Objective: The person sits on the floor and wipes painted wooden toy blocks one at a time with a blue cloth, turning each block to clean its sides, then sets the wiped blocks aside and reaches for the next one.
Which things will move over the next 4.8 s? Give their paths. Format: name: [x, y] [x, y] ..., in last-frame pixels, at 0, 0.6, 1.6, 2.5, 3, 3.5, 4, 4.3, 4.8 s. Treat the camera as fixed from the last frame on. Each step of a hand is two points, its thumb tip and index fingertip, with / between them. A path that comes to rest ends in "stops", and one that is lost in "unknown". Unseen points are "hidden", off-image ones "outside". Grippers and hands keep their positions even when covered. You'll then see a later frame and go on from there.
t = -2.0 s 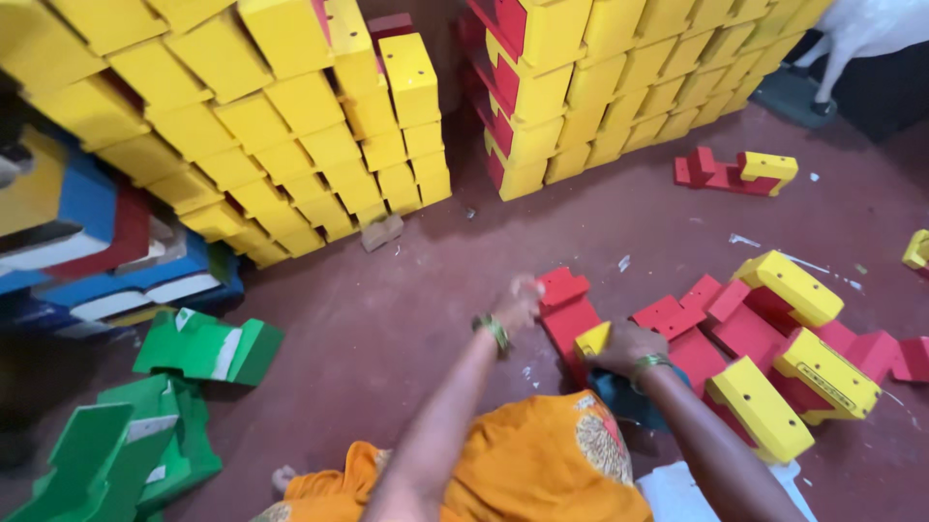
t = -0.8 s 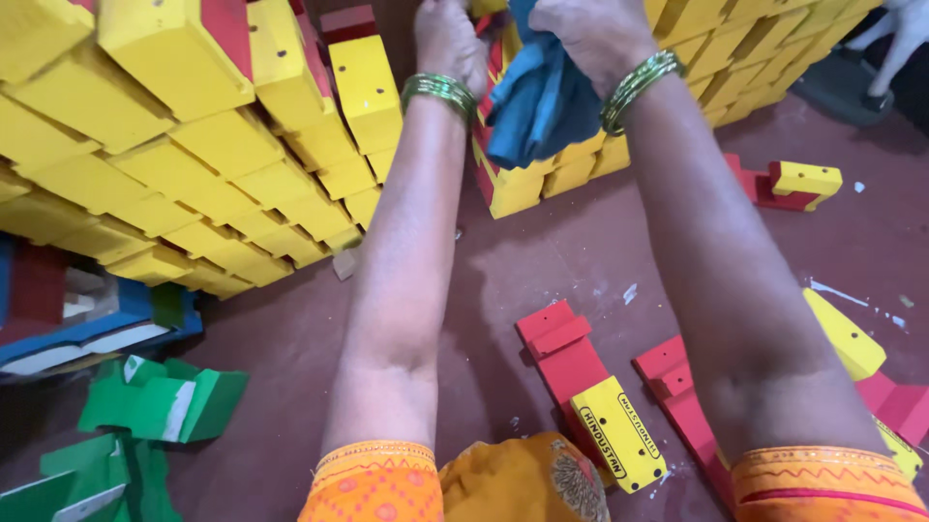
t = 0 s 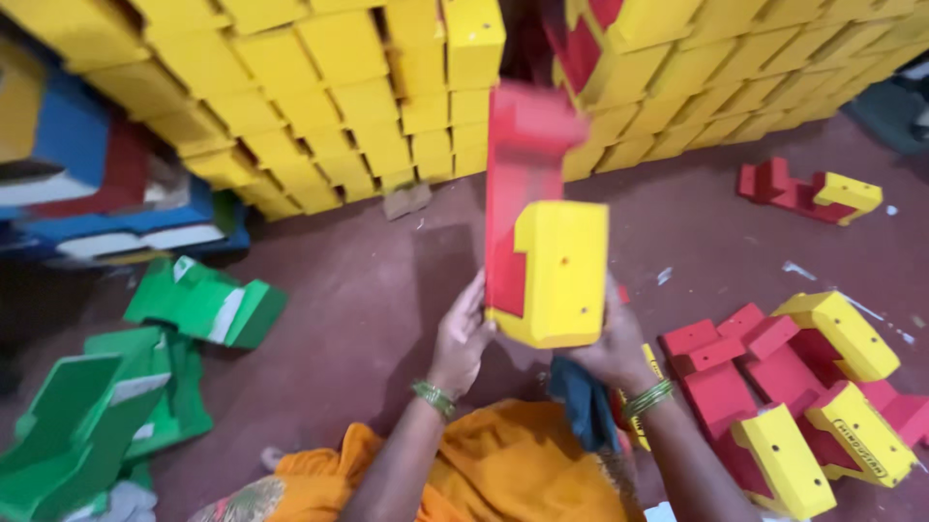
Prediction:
blue wiping cloth: [584, 402] [546, 417] [614, 91] [564, 390] [444, 427] [483, 436] [495, 450] [468, 473] [505, 383]
red and yellow wooden toy block: [540, 225] [450, 309] [444, 293] stops
red and yellow wooden toy block: hidden hidden outside [532, 201] [368, 315] [396, 309] [368, 328] stops
left hand: [499, 319]/[484, 270] [414, 365]/[421, 346] [600, 35]/[591, 24] [500, 292]/[486, 245] [372, 364]/[360, 324] [352, 326]/[377, 327] [409, 371]/[384, 341] [451, 417]/[440, 399] [444, 400]/[439, 387]
right hand: [544, 340]/[581, 259] [491, 388]/[487, 314] [610, 7]/outside [532, 311]/[600, 232] [389, 374]/[418, 302] [449, 374]/[468, 325] [494, 361]/[505, 323] [466, 384]/[473, 350] [508, 308]/[525, 286]

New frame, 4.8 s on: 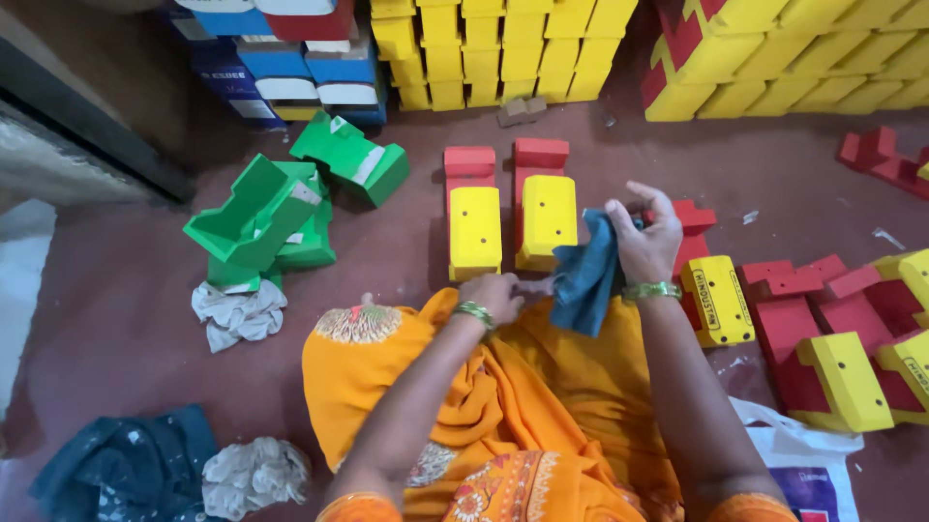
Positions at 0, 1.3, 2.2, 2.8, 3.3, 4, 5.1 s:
blue wiping cloth: [586, 276] [505, 226] [497, 204] [496, 267] [534, 236] [519, 227] [592, 255]
red and yellow wooden toy block: [544, 204] [544, 204] [544, 204] [544, 204] [585, 192] [591, 185] [591, 185]
red and yellow wooden toy block: [473, 212] [478, 218] [478, 210] [476, 210] [466, 214] [466, 250] [477, 249]
left hand: [517, 299]/[512, 291] [458, 226]/[428, 220] [445, 217]/[429, 208] [472, 242]/[437, 214] [468, 273]/[438, 208] [483, 281]/[443, 232] [492, 277]/[450, 227]
right hand: [605, 205]/[624, 189] [458, 221]/[470, 196] [483, 193]/[494, 183] [495, 263]/[512, 243] [545, 217]/[564, 201] [501, 241]/[496, 211] [585, 246]/[588, 236]

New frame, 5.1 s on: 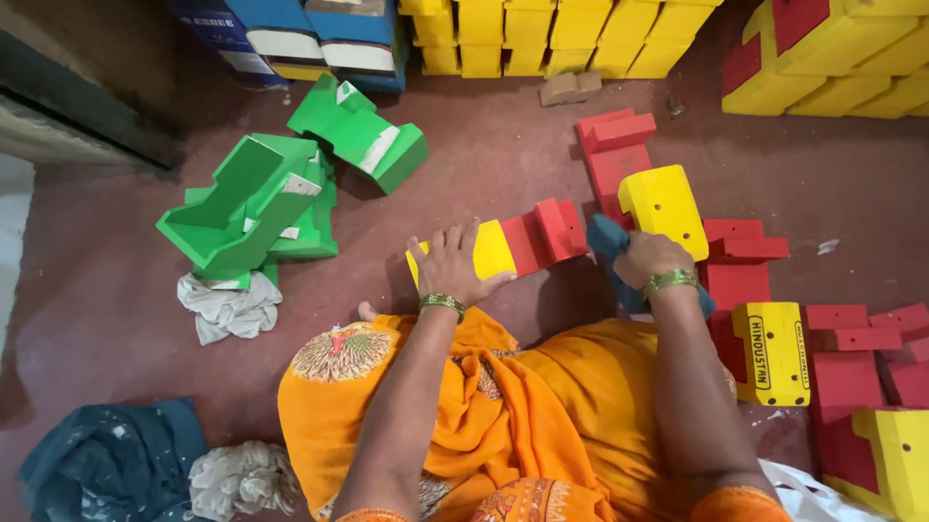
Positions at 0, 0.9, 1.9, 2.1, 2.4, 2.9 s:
blue wiping cloth: [627, 261] [557, 207] [585, 255] [585, 214] [540, 216] [576, 252]
right hand: [621, 251]/[626, 238] [566, 225]/[560, 196] [591, 252]/[592, 248] [582, 228]/[593, 196] [518, 227]/[512, 206] [540, 298]/[547, 288]

